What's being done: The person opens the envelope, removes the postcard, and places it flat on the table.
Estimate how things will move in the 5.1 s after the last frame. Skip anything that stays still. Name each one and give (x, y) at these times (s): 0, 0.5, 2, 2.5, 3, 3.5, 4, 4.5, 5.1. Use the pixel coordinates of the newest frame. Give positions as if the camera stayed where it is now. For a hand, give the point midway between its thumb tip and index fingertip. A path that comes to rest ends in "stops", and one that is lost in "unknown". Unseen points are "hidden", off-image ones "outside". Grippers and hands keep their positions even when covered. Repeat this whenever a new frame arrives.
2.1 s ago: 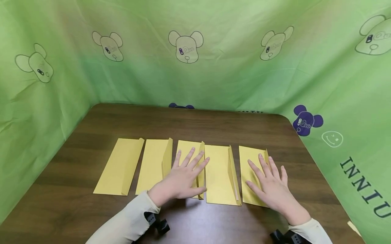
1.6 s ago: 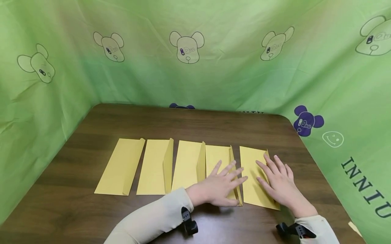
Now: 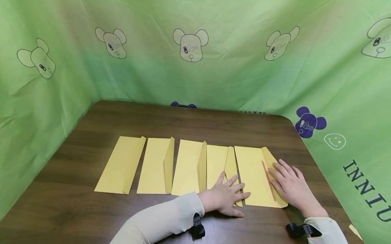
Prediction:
right hand: (281, 176) (281, 176) (273, 169) (273, 170) (273, 168) (273, 166) (274, 165) (275, 166) (282, 165)

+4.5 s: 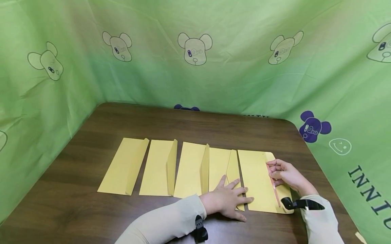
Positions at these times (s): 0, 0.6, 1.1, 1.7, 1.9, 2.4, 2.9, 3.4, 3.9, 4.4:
red postcard with white characters: (274, 185) (277, 184) (277, 184) (278, 184) (279, 184) (280, 184) (280, 183) stops
right hand: (278, 170) (285, 169) (286, 169) (287, 169) (289, 169) (292, 169) (294, 169) stops

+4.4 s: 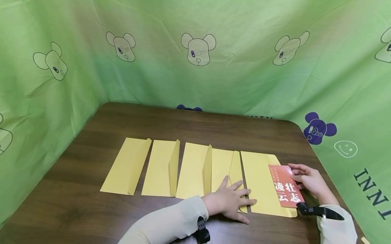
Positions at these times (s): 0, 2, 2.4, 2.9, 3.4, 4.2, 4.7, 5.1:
red postcard with white characters: (287, 186) (293, 185) (293, 184) (292, 179) (291, 175) (285, 162) (282, 155) (280, 151)
right hand: (300, 171) (308, 169) (309, 169) unknown

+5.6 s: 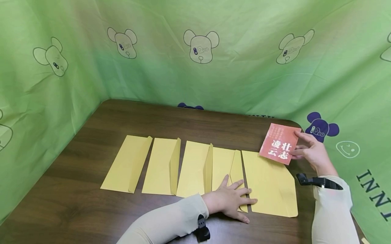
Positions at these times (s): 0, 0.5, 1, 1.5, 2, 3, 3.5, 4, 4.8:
red postcard with white characters: (280, 144) (280, 139) (278, 135) (272, 131) (271, 129) (271, 128) (270, 126) (270, 124) (263, 132)
right hand: (302, 141) (303, 138) (301, 136) (294, 135) (290, 135) (291, 136) (291, 132) (292, 132) (286, 139)

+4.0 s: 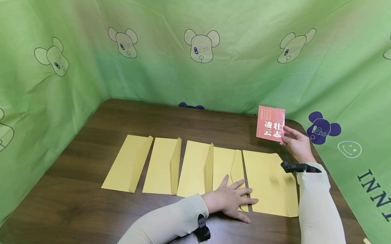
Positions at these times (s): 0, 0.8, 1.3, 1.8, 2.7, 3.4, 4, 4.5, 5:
red postcard with white characters: (271, 123) (264, 132) (264, 135) stops
right hand: (294, 132) (287, 139) (286, 141) (287, 141) (287, 140) (288, 134) (274, 140) (262, 153) (251, 167)

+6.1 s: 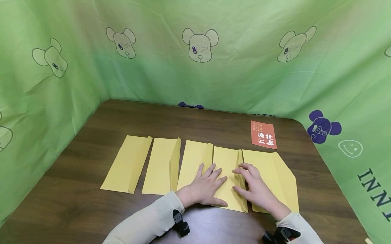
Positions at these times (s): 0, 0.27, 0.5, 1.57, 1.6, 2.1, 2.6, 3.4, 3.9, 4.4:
right hand: (243, 180) (244, 182) (244, 183) (256, 183) (256, 183) (258, 183) (258, 183) (257, 183) (256, 181) (254, 181)

